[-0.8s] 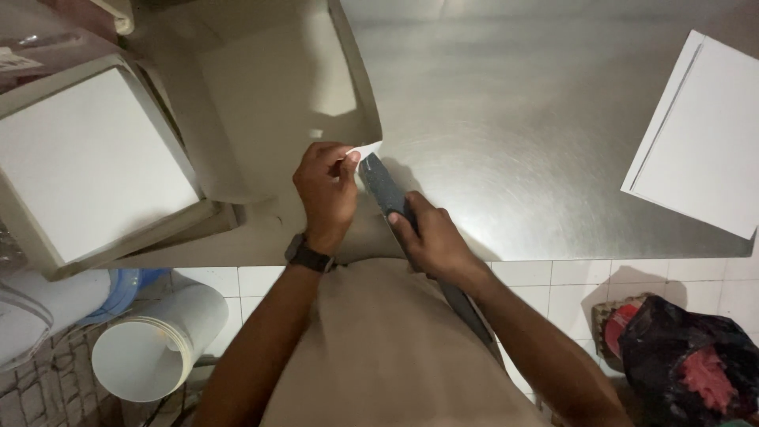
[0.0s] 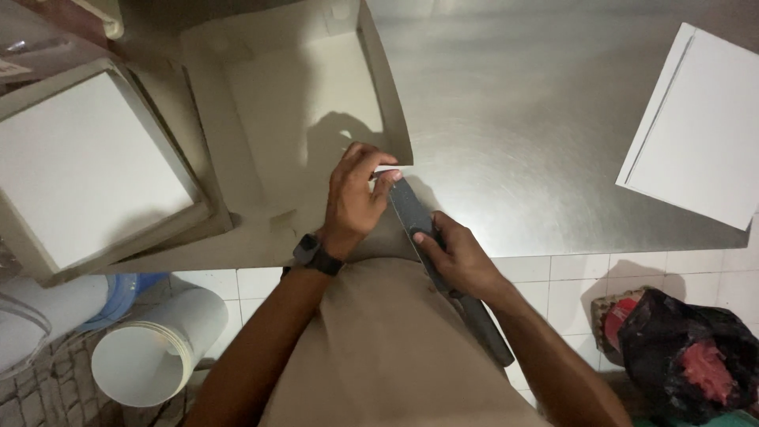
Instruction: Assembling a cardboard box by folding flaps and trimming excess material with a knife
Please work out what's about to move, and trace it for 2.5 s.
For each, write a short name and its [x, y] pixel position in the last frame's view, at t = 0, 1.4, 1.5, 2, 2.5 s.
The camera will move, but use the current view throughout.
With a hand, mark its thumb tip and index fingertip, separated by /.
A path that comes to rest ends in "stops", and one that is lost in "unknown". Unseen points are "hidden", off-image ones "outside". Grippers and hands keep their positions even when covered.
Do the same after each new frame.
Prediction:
open cardboard box with flaps: [296, 113] [290, 121] [298, 112] [317, 105] [316, 104]
long gray-blue knife-like tool: [436, 251] [426, 251] [413, 249] [395, 240] [396, 239]
left hand: [400, 168]/[394, 164] [300, 198]/[296, 191] [309, 185]/[305, 188] [327, 172]/[328, 179] [326, 173]/[327, 182]
right hand: [417, 235]/[425, 237] [409, 252]/[411, 249] [399, 248]/[402, 244] [386, 243]/[384, 235] [385, 238]/[384, 236]

